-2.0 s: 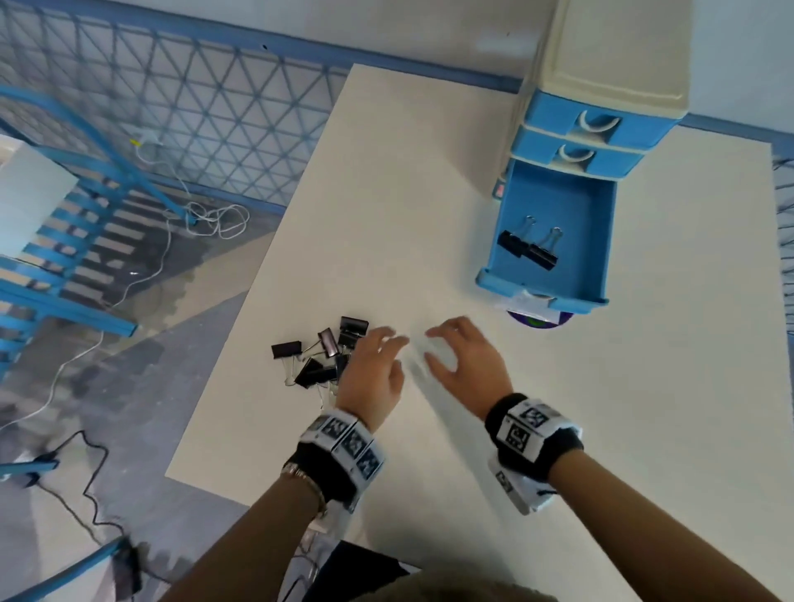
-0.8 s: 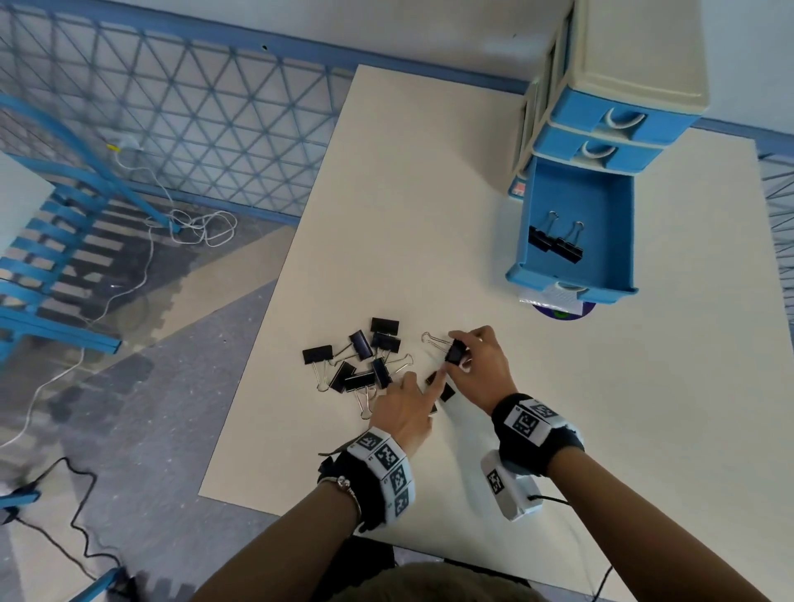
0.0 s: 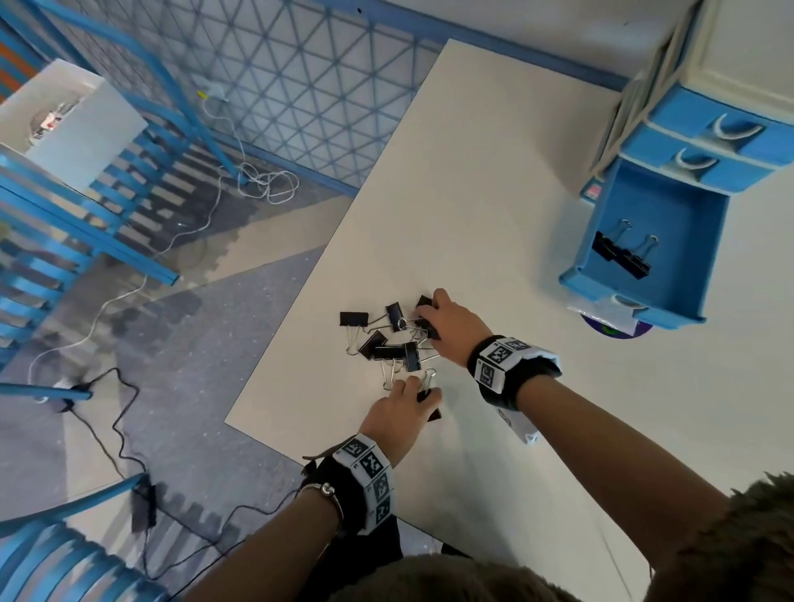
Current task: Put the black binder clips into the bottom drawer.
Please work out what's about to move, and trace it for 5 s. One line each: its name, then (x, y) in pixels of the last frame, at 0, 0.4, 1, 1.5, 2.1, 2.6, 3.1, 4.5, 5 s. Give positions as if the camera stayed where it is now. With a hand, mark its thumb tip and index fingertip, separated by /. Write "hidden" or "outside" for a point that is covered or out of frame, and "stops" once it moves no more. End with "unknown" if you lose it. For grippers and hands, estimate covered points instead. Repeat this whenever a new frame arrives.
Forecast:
black binder clip: (426, 304) (481, 344) (667, 286) hidden hidden hidden hidden hidden hidden
black binder clip: (424, 326) (424, 326) (424, 326) (424, 326) (424, 326) (424, 326) (442, 310) (694, 249) hidden
black binder clip: (372, 345) (372, 345) (372, 345) (372, 345) (372, 345) (377, 340) (384, 353) (627, 240) hidden
black binder clip: (390, 353) (390, 353) (390, 353) (390, 353) (390, 353) (390, 353) (402, 364) (645, 240) hidden
black binder clip: (486, 347) (484, 348) (675, 290) hidden hidden hidden hidden hidden hidden
black binder clip: (431, 405) (438, 404) (613, 291) hidden hidden hidden hidden hidden hidden
left hand: (400, 459)/(425, 416) (430, 421)/(440, 387) (614, 302)/(621, 265) (568, 310)/(585, 295) (369, 370)/(378, 335) (391, 367)/(391, 333) (390, 368)/(393, 346) (659, 245)/(630, 236) (508, 305)/(497, 293)
right hand: (434, 336)/(417, 314) (462, 357)/(477, 350) (645, 291)/(662, 292) (632, 295)/(626, 280) (426, 381)/(425, 340) (418, 374)/(417, 346) (451, 319)/(434, 297) (668, 257)/(695, 233) (553, 297)/(552, 275)

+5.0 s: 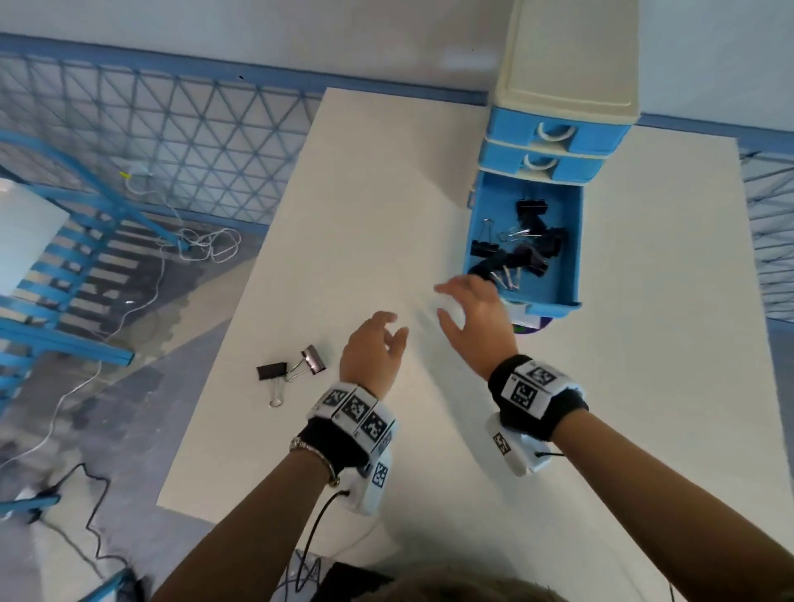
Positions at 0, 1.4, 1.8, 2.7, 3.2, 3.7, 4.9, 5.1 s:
blue plastic drawer: (526, 245) (526, 245) (526, 245) (526, 245) (526, 245) (526, 245) (525, 217) (525, 211)
black binder clip: (272, 371) (400, 334) (520, 212) hidden hidden hidden hidden hidden
black binder clip: (313, 360) (464, 334) (563, 236) hidden hidden hidden hidden hidden
left hand: (403, 329)/(395, 318) (403, 346)/(406, 326) (517, 219)/(514, 187) (434, 433)/(421, 393) stops
right hand: (440, 313)/(436, 292) (456, 348)/(458, 324) (547, 241)/(567, 215) (500, 279)/(515, 284) (504, 263)/(508, 266) (536, 306)/(577, 261) (551, 244)/(578, 230) (550, 231)/(590, 214)

